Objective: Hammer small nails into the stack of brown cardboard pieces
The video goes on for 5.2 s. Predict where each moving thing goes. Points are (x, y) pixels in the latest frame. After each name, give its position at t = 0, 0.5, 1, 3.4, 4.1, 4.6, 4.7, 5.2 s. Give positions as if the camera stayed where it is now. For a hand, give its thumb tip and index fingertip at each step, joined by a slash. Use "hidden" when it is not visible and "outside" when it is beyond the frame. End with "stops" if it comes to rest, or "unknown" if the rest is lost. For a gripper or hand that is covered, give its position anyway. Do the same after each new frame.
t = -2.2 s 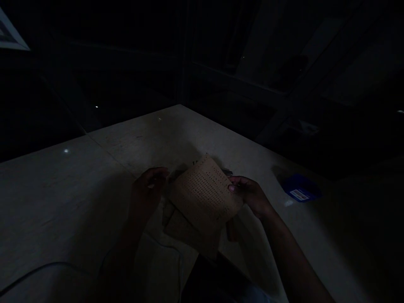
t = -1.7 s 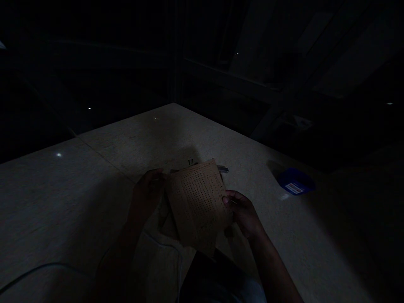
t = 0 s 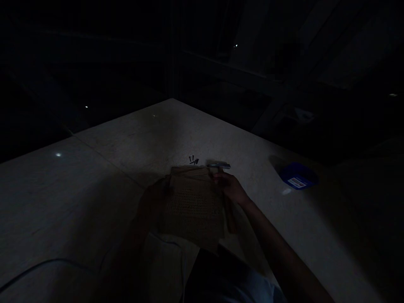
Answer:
small torn brown cardboard piece: hidden hidden hidden (203, 158) (190, 203) stops
left hand: (172, 188)/(172, 182) (172, 186)/(169, 183) (170, 190)/(169, 183) (183, 204)/(183, 178) (172, 189)/(165, 181) (177, 196)/(173, 184) (178, 195)/(173, 183) (179, 191)/(174, 177)
right hand: (215, 183)/(213, 178) (215, 196)/(214, 184) (212, 194)/(214, 182) (225, 150)/(224, 151) (213, 194)/(216, 184) (209, 197)/(210, 185) (208, 198)/(209, 186) (216, 193)/(217, 185)

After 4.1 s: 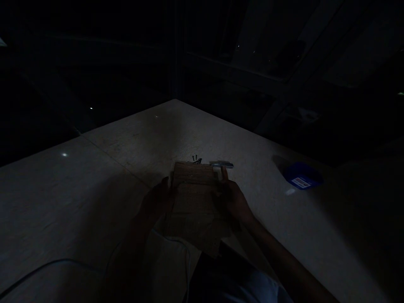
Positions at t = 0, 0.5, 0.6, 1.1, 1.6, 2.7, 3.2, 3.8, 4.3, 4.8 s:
stack of brown cardboard pieces: (194, 204) (194, 202) (195, 203) (196, 198) (256, 188) (353, 246) (349, 245) (314, 240) (311, 237) (311, 237)
small torn brown cardboard piece: (194, 201) (194, 201) (194, 201) (197, 201) (246, 202) (331, 252) (331, 258) (308, 243) stops
left hand: (177, 187)/(170, 180) (182, 195)/(177, 183) (183, 194)/(178, 182) (184, 189)/(179, 176) (218, 199)/(205, 185) (297, 231)/(279, 207) (307, 230)/(284, 209) (285, 231)/(287, 212) (293, 247)/(295, 231) (300, 252)/(300, 235)
right hand: (218, 192)/(220, 183) (213, 196)/(214, 184) (212, 197)/(213, 185) (220, 191)/(221, 184) (272, 210)/(276, 195) (368, 267)/(355, 246) (366, 261)/(347, 245) (328, 242)/(323, 243) (312, 247)/(304, 233) (313, 245)/(303, 232)

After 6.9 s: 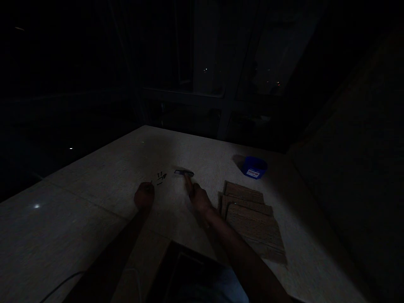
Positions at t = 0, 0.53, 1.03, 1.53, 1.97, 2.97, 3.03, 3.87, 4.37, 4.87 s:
stack of brown cardboard pieces: (251, 220) (251, 220) (251, 220) (249, 219) (243, 218) (239, 217) stops
small torn brown cardboard piece: (251, 224) (251, 224) (251, 224) (250, 219) (239, 219) stops
wooden-handled hammer: (191, 189) (301, 249) (308, 259) (293, 246) (281, 240) (273, 241) stops
small dark nail: (152, 183) (157, 183) (226, 213) (225, 215) (216, 210) (253, 208) (253, 208) (253, 204) (252, 207) (253, 208)
left hand: (149, 185)/(149, 185) (156, 185)/(154, 184) (230, 214)/(224, 215) (227, 216)/(221, 216) (219, 211)/(214, 212) (250, 207)/(252, 211) (250, 207)/(253, 211) (250, 202)/(252, 203) (249, 204)/(251, 205) (250, 206)/(254, 209)
right hand: (190, 192)/(188, 186) (294, 228)/(281, 225) (293, 238)/(289, 241) (282, 236)/(276, 232) (274, 234)/(267, 227) (262, 224)/(261, 228) stops

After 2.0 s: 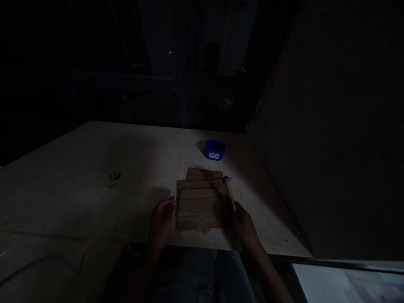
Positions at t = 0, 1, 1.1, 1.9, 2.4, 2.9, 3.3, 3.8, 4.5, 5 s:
small dark nail: (174, 199) (213, 190) (213, 190) (214, 186) (213, 190) stops
left hand: (175, 201)/(173, 202) (210, 188)/(213, 192) (210, 188)/(214, 191) (209, 184)/(213, 184) (209, 186)/(212, 186) (210, 188)/(214, 189) (210, 190)/(214, 189) (211, 187)/(213, 186) (211, 190)/(215, 190) (212, 191)/(216, 190)
right hand: (227, 207)/(224, 203) (217, 201)/(219, 205) stops

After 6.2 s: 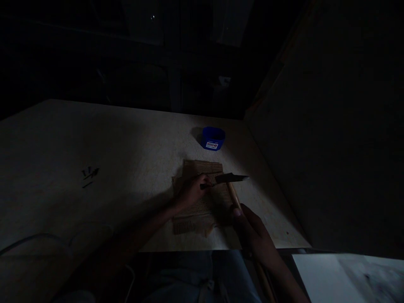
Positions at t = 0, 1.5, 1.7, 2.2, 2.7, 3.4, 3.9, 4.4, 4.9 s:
wooden-handled hammer: (243, 222) (245, 208) (245, 206) (247, 206) (247, 210) (248, 207) (248, 209) (248, 207) (244, 209)
small dark nail: hidden hidden hidden hidden hidden hidden (190, 185) (205, 182) (207, 184)
left hand: (210, 188)/(210, 184) (210, 188)/(211, 184) (210, 188)/(212, 182) (199, 189)/(202, 171) (99, 186)/(98, 177) (104, 184)/(107, 184) (190, 179)/(188, 182) (206, 183)/(205, 179) (208, 186)/(209, 184)
right hand: (234, 209)/(227, 215) (238, 192)/(233, 202) (240, 186)/(235, 194) (239, 187)/(236, 194) (239, 191)/(237, 194) (240, 191)/(238, 195) (241, 190)/(238, 195) (241, 190)/(237, 194) (239, 190)/(234, 196)

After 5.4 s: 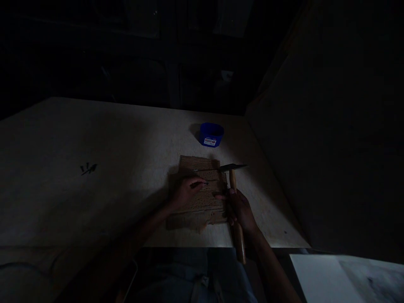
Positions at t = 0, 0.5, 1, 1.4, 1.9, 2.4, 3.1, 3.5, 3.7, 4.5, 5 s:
wooden-handled hammer: (236, 206) (236, 206) (238, 207) (237, 217) (235, 218) (230, 215) (229, 213) (233, 214) (235, 212) (229, 213) (223, 209)
left hand: (203, 184)/(206, 184) (205, 186)/(207, 184) (205, 186)/(206, 180) (204, 185)/(205, 180) (203, 186)/(204, 179) (203, 187)/(206, 180) (203, 186)/(206, 181) (205, 185)/(209, 180) (205, 186)/(209, 178) (204, 187)/(205, 171) (205, 187)/(206, 172)
right hand: (231, 189)/(229, 198) (230, 189)/(228, 198) (232, 191)/(227, 200) (229, 205)/(224, 218) (225, 208)/(224, 223) (220, 206)/(221, 218) (219, 203)/(216, 212) (224, 203)/(222, 215) (227, 200)/(226, 213) (219, 204)/(217, 213) (217, 204)/(216, 213)

